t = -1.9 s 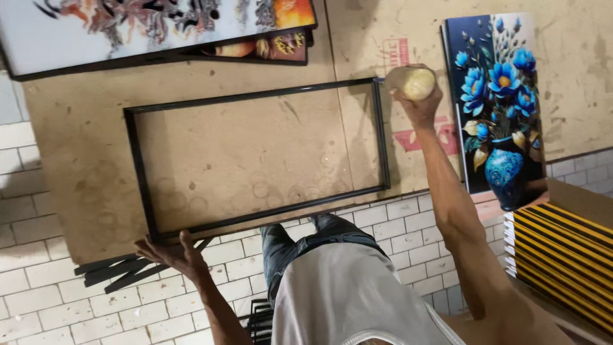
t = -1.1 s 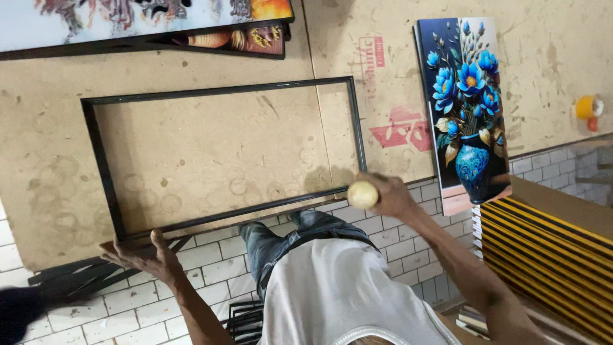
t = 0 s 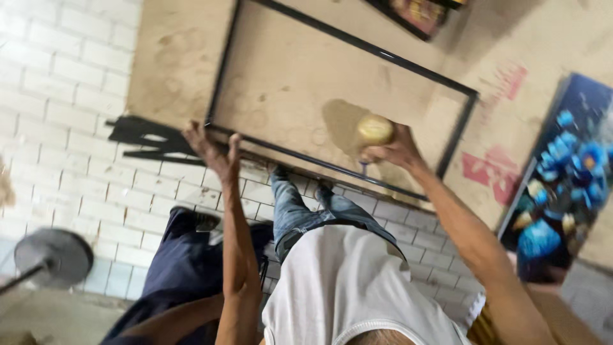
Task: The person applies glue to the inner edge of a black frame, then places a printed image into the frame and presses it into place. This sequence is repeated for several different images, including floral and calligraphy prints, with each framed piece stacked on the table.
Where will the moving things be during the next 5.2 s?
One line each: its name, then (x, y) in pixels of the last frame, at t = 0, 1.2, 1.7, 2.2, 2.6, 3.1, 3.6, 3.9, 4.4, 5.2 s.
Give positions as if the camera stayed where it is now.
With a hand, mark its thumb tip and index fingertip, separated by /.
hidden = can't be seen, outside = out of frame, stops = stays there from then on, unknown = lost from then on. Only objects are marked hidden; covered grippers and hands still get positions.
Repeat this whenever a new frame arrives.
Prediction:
glue squeeze bottle with purple nozzle: (374, 133) (481, 167) (512, 153) stops
blue flowers and vase print: (560, 177) (560, 177) (560, 177) (560, 177) (560, 177) (557, 191) (538, 217) (534, 245) (516, 289) (354, 153)
left hand: (237, 131)/(197, 117) (236, 140)/(183, 125) (392, 186)/(403, 173) (463, 258)/(479, 258) (459, 255)/(473, 256) (458, 258)/(476, 260) (444, 289)/(453, 281) (497, 251)/(500, 244) (482, 211)/(489, 194) (204, 162)/(196, 153)
right hand: (366, 149)/(364, 125) (501, 163)/(488, 153) (515, 169)/(493, 154) (556, 284)/(558, 286) (530, 283)/(542, 284) (546, 290)/(543, 290) (491, 294)/(489, 293) (473, 319)/(473, 316) outside (460, 218)/(472, 207)

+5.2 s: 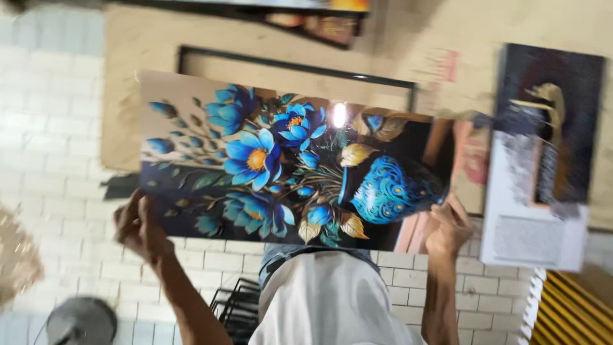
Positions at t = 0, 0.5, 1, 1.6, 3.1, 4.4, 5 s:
blue flowers and vase print: (299, 163) (302, 128) (299, 122) (295, 120) (286, 130) stops
left hand: (147, 199)/(142, 192) (185, 144)/(177, 136) (194, 136)/(180, 130) (193, 146)/(179, 132) (171, 174)/(169, 165) (235, 72)/(235, 56) (299, 96)/(302, 73)
right hand: (436, 207)/(446, 193) (413, 167)/(422, 147) (411, 155)/(418, 138) (409, 152)/(415, 138) (414, 199)/(414, 192) (363, 99)/(361, 64) (303, 111)/(323, 68)

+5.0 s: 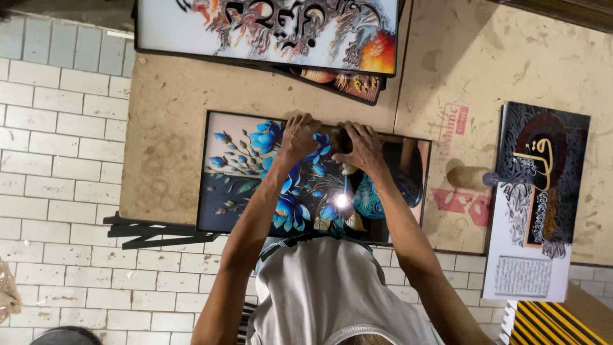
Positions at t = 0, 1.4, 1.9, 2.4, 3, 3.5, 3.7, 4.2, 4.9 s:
glue squeeze bottle with purple nozzle: (472, 177) (472, 177) (472, 177) (472, 177) (472, 177) (472, 177) (472, 177) (472, 177) (467, 162)
black rectangular frame: (314, 180) (280, 75) outside outside outside outside outside (284, 16) (284, 16)
blue flowers and vase print: (314, 180) (284, 75) outside (258, 2) outside outside outside (283, 15) (283, 15)
left hand: (320, 142)/(325, 121) (145, 88)/(141, 88) outside outside/(131, 4) (153, 37)/(141, 7) (147, 32)/(137, 9) (143, 26)/(130, 5) (157, 217)/(152, 219) (206, 267)/(204, 265)
right hand: (326, 159)/(344, 117) (400, 139)/(403, 137) (379, 72)/(388, 79) (362, 132)/(371, 125) (369, 119)/(385, 119) (371, 116)/(387, 115) (368, 121)/(381, 122) (480, 205)/(449, 176) (491, 155)/(466, 133)

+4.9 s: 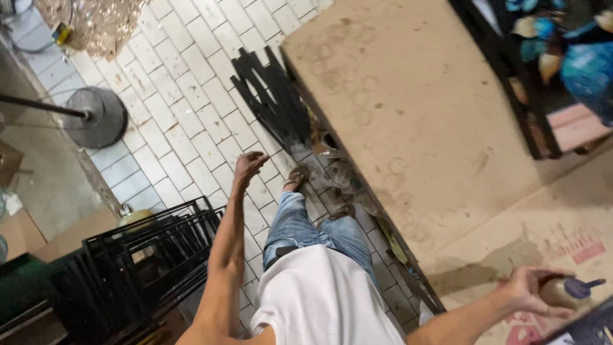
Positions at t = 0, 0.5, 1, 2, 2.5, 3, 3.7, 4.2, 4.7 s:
glue squeeze bottle with purple nozzle: (565, 290) (545, 285) (534, 275) outside (513, 328) (471, 168) (372, 96) (393, 80) (460, 27)
black rectangular frame: hidden hidden (202, 100) (377, 179) (400, 180) (420, 151) (412, 150) stops
left hand: (271, 152)/(267, 151) (276, 103)/(271, 105) (210, 122)/(213, 115) (469, 298)/(470, 251) (316, 191)/(338, 172) (337, 144)/(346, 126) (342, 131)/(314, 96) (339, 136)/(313, 102) (336, 134)/(312, 101)
right hand: (589, 310)/(581, 272) (591, 313)/(559, 267) (571, 302)/(546, 267) outside (502, 331)/(509, 307) (460, 185)/(467, 180) (368, 115)/(375, 106) (381, 104)/(404, 84) (443, 50)/(471, 38)

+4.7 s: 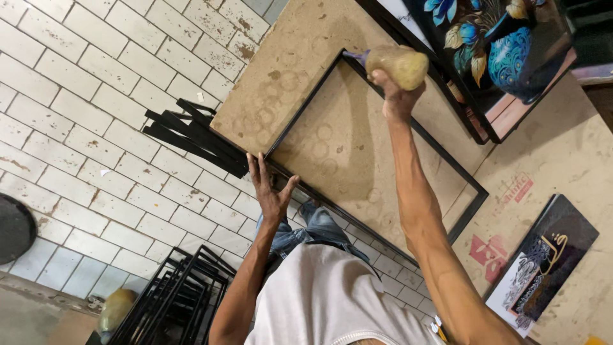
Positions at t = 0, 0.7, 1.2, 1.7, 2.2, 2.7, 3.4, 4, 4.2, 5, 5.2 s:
glue squeeze bottle with purple nozzle: (395, 66) (461, 186) (504, 225) (449, 262) (421, 299) (449, 257) (417, 234) (431, 267) (442, 283) (341, 179) (321, 161)
left hand: (299, 178)/(260, 153) (275, 171)/(241, 147) (263, 164)/(230, 144) (267, 168)/(228, 146) (270, 170)/(229, 148) (267, 170)/(225, 145) (282, 170)/(241, 148) (279, 172)/(236, 148) (274, 172)/(234, 149) (271, 161)/(254, 143) (275, 165)/(259, 145)
right hand: (376, 72)/(398, 51) (440, 181)/(466, 173) (483, 217)/(509, 214) (430, 253)/(452, 243) (405, 297)/(420, 285) (431, 253)/(450, 240) (399, 247)/(411, 224) (414, 272)/(429, 254) (426, 288)/(441, 273) (326, 185)/(337, 158) (303, 168)/(311, 148)

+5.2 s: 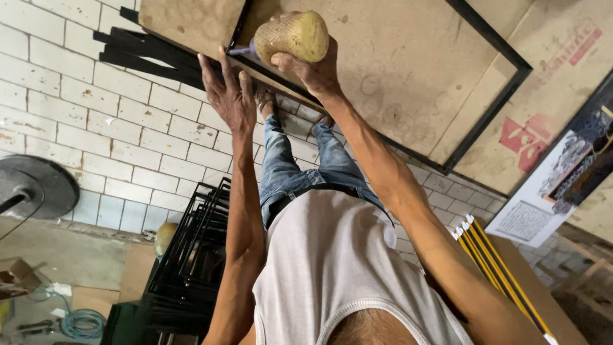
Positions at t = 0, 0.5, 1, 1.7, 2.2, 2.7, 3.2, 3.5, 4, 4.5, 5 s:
glue squeeze bottle with purple nozzle: (289, 38) (469, 167) (523, 147) (528, 155) stops
left hand: (245, 63)/(219, 40) (277, 87)/(245, 52) (304, 104)/(289, 99) (313, 114)/(309, 111) (314, 115)/(312, 109) (301, 103)/(296, 96) (365, 127)/(366, 111) (431, 196)/(439, 196) (442, 214)/(447, 215) (436, 209)/(440, 208) (439, 213)/(445, 211)
right hand: (271, 55)/(278, 26) (446, 173)/(457, 159) (522, 146)/(517, 116) (391, 154)/(370, 143) (433, 173)/(423, 160) (436, 186)/(477, 170) (402, 209)/(406, 199) (460, 245)/(466, 241) (521, 247)/(534, 241) (508, 239)/(510, 234) (502, 240)/(502, 235)

